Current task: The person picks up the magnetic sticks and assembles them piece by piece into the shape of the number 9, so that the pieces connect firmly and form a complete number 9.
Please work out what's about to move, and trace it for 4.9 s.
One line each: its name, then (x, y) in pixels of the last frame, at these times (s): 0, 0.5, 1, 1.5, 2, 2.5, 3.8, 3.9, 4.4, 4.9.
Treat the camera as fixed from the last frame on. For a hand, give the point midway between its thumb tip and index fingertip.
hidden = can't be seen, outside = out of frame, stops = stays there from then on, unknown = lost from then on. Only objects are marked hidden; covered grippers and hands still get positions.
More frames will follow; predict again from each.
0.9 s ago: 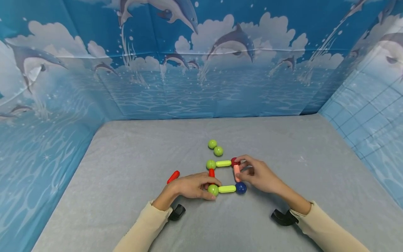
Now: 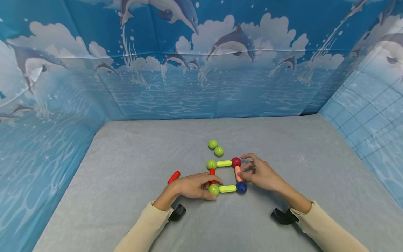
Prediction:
red magnetic stick: (267, 180) (267, 180) (267, 180) (266, 178) (260, 179) (253, 189) (243, 198) stops
left hand: (225, 193) (225, 191) (225, 190) (224, 190) (224, 190) (224, 191) (224, 189) (224, 189) (223, 187) (223, 183)
right hand: (245, 166) (255, 168) (267, 172) (266, 177) (264, 177) (258, 186) (249, 185) stops

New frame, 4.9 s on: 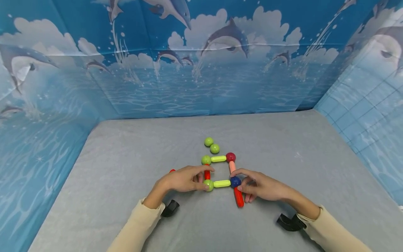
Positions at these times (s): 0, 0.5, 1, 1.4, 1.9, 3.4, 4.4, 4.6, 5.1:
green magnetic ball: (209, 141) (209, 141) (209, 141) (210, 141) (203, 140) (240, 214) stops
left hand: (218, 180) (214, 147) (215, 142) (218, 142) (210, 140) (254, 214) (235, 197) (209, 184) (177, 183)

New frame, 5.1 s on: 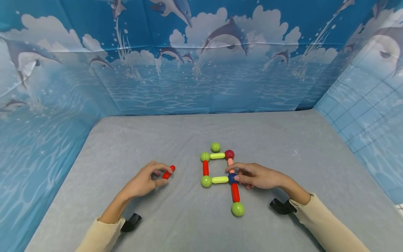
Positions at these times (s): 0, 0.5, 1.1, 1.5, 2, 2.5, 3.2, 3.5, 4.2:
red magnetic stick: (169, 172) (169, 172) (189, 186) (211, 205) (223, 211) stops
green magnetic ball: (216, 147) (216, 147) (216, 147) (216, 147) (216, 147) (216, 147) (216, 147) (216, 147) (203, 153)
left hand: (176, 178) (176, 177) (196, 191) (217, 209) (230, 215) (230, 211) (222, 148) (224, 146) (211, 155)
right hand: (236, 176) (237, 177) (237, 177) (237, 176) (241, 187) (238, 211) stops

